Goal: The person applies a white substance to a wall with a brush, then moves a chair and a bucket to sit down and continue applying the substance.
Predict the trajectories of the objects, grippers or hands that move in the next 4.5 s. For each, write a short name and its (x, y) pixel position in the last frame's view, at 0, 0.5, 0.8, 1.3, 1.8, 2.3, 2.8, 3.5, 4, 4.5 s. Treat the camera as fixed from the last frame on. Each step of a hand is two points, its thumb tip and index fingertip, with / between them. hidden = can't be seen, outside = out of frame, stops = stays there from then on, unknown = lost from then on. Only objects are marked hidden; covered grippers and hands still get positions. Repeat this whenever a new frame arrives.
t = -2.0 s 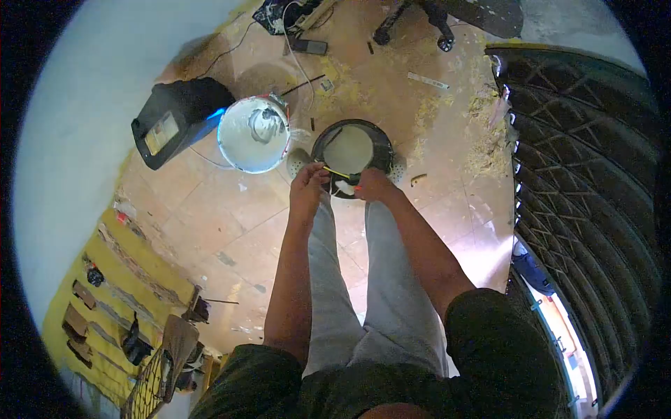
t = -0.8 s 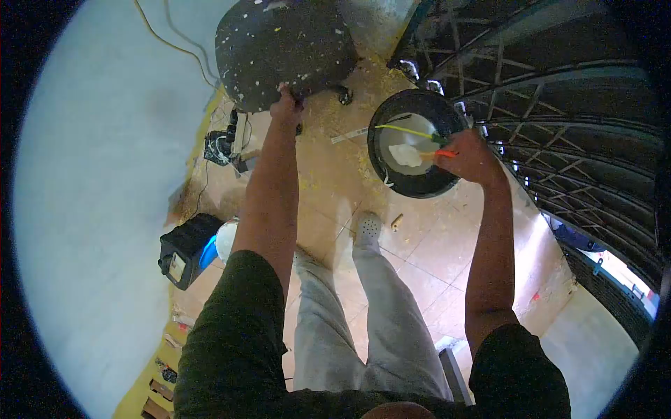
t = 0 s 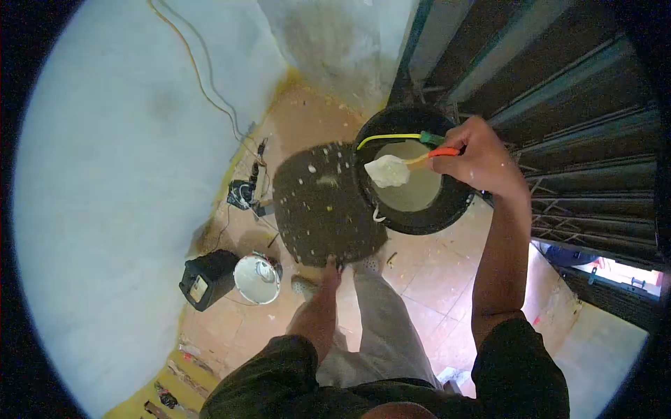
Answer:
black bucket with yellow handle: (414, 170) (340, 124) (315, 110) (339, 122) (351, 151) (338, 149) stops
paintbrush with orange-tipped handle: (404, 166) (296, 89) (289, 91) (312, 119) (329, 139) (324, 151) (334, 145) (339, 140) (344, 143) (335, 145)
paint-spattered black rolling chair: (328, 204) (326, 220) (328, 217) (340, 209) (337, 198) (341, 194) (339, 196) (349, 190) stops
left hand: (332, 256)/(334, 255) (290, 240)/(276, 232) (308, 191)/(292, 174) (327, 202)/(308, 177) (322, 204)/(314, 182) (326, 202)/(318, 183) (326, 204)/(320, 182) (344, 182)/(330, 168) (335, 170)/(329, 161) (332, 171)/(326, 174)
right hand: (439, 161)/(451, 164) (319, 73)/(336, 76) (307, 85)/(319, 87) (324, 117)/(330, 117) (337, 137)/(342, 138) (332, 146)/(337, 146) (336, 144)/(344, 143) (341, 138)/(350, 143) (351, 142)/(354, 144) (344, 148)/(343, 150)

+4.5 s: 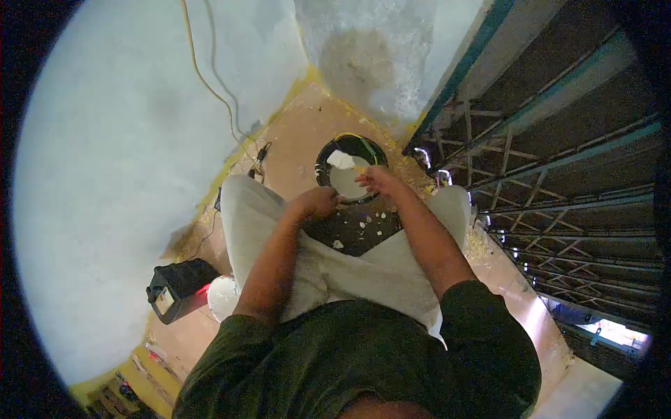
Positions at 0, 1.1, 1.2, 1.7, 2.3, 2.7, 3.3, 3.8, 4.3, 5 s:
paintbrush with orange-tipped handle: (350, 164) (363, 162) (363, 162) (364, 166) (350, 145) (355, 146) (396, 86) (403, 102) (425, 34) (409, 118)
left hand: (341, 199)/(333, 202) (331, 208)/(328, 207) (334, 207)/(331, 207) (343, 203)/(338, 205) (360, 165)/(356, 175) (358, 160)/(366, 167) (386, 98)/(390, 110) (397, 122)/(391, 125) (412, 43)/(413, 52) (403, 128)/(398, 128)
right hand: (361, 170)/(359, 173) (373, 165)/(374, 168) (374, 166)/(375, 169) (376, 173)/(379, 175) (359, 168)/(358, 167) (357, 177)/(354, 173) (423, 117)/(422, 121) (419, 117)/(424, 120) (426, 124)/(435, 135) (425, 126)/(430, 132)

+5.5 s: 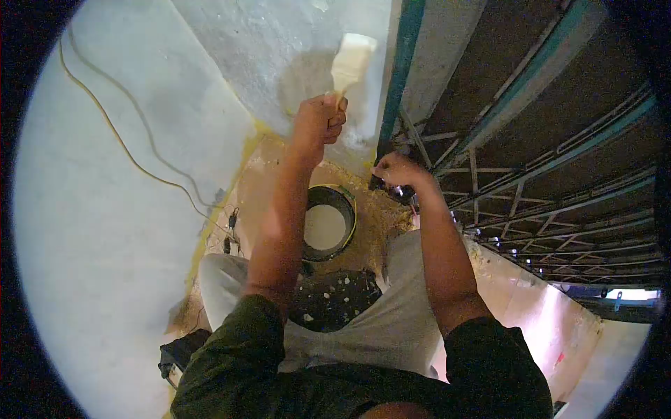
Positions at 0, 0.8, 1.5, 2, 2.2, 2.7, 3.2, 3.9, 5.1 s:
paintbrush with orange-tipped handle: (347, 73) (360, 145) (361, 157) (337, 177) (334, 171) (361, 175) (337, 150) (345, 153) (279, 150)
left hand: (337, 101)/(342, 111) (352, 155)/(346, 154) (358, 182)/(355, 181) (350, 200)/(356, 199) (349, 202)/(347, 193) (373, 236)/(365, 219) (331, 196)/(323, 181) (331, 215)/(330, 210) (295, 172)/(304, 177)
right hand: (371, 172)/(379, 175) (369, 171)/(378, 174) (368, 176)/(375, 180) (350, 203)/(347, 207) (342, 202)/(340, 210) (361, 191)/(360, 205) (347, 166)/(344, 176) (353, 172)/(350, 178) (288, 188)/(314, 155)

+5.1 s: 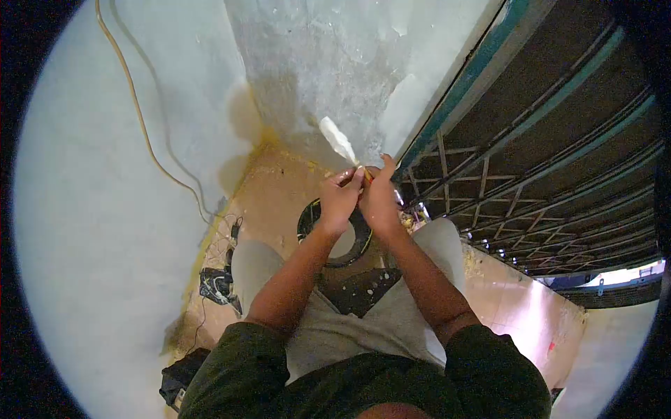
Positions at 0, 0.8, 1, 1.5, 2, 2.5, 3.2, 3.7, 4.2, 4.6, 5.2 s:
paintbrush with orange-tipped handle: (345, 150) (355, 148) (353, 148) (427, 97) (405, 131) (458, 30) (385, 165) (375, 183) (384, 145) (377, 163) (369, 186)
left hand: (359, 172)/(364, 178) (353, 173)/(357, 169) (353, 171)/(359, 169) (420, 115)/(422, 127) (397, 143)/(393, 152) (444, 49)/(448, 54) (377, 177)/(374, 178) (374, 188)/(372, 191) (380, 165)/(379, 171) (377, 175)/(373, 180) (368, 195)/(365, 196)
right hand: (355, 186)/(382, 157) (373, 184)/(386, 151) (393, 170)/(395, 146) (433, 144)/(430, 135) (436, 143)/(430, 139) (422, 152)/(415, 150) (413, 149)/(407, 154) (414, 147)/(407, 156) (420, 151)/(413, 161) (423, 150)/(413, 160) (413, 148)/(406, 158)

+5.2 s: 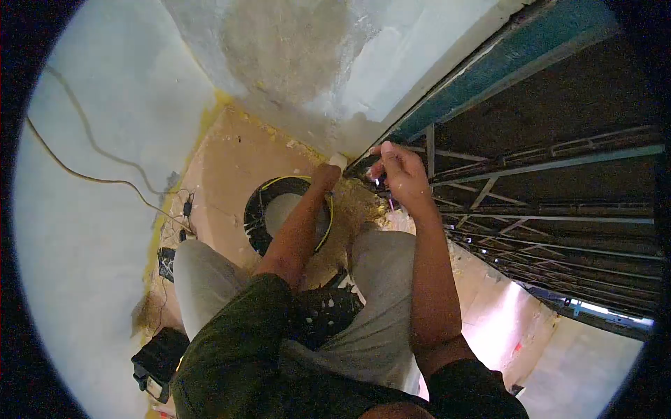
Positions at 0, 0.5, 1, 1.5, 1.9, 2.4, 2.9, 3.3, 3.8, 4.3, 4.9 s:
paintbrush with orange-tipped handle: (337, 164) (341, 110) (342, 137) (354, 57) (350, 59) (351, 76) outside (331, 138) (342, 87) (350, 146) (344, 162)
left hand: (334, 175)/(331, 176) (330, 135)/(326, 145) (338, 165)/(332, 163) (338, 93)/(325, 99) (331, 103)/(328, 107) (332, 114)/(319, 120) (375, 27)/(372, 48) (322, 160)/(317, 159) (332, 121)/(328, 129) (340, 164)/(335, 170) (339, 171)/(334, 170)
right hand: (385, 145)/(374, 156) (389, 151)/(379, 161) (394, 151)/(383, 159) (382, 149)/(372, 157) (388, 153)/(379, 157) (379, 152)/(372, 156) (390, 154)/(385, 148) (412, 157)/(404, 159) (391, 152)/(385, 159) (420, 162)/(410, 169) (392, 153)/(386, 160)

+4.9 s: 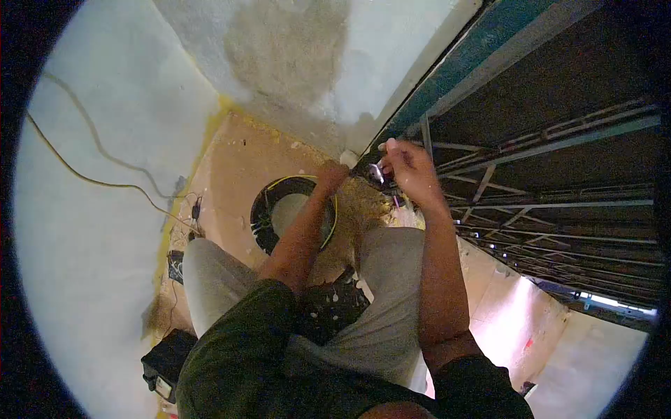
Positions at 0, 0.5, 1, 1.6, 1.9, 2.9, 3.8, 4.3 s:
paintbrush with orange-tipped handle: (347, 160) (336, 130) (343, 158) (342, 160) (341, 147) (367, 158) (334, 163) (316, 169)
left hand: (342, 169)/(337, 169) (332, 150)/(331, 161) (336, 180)/(332, 178) (340, 181)/(333, 182) (347, 185)/(341, 172) (324, 223)/(311, 184) (297, 235)/(303, 223) (297, 240)/(293, 226)
right hand: (388, 147)/(383, 154) (401, 149)/(393, 157) (398, 150)/(390, 157) (377, 165)/(381, 173) (356, 173)/(365, 184) (346, 172)/(354, 174) (296, 219)/(329, 173) (278, 221)/(309, 179)

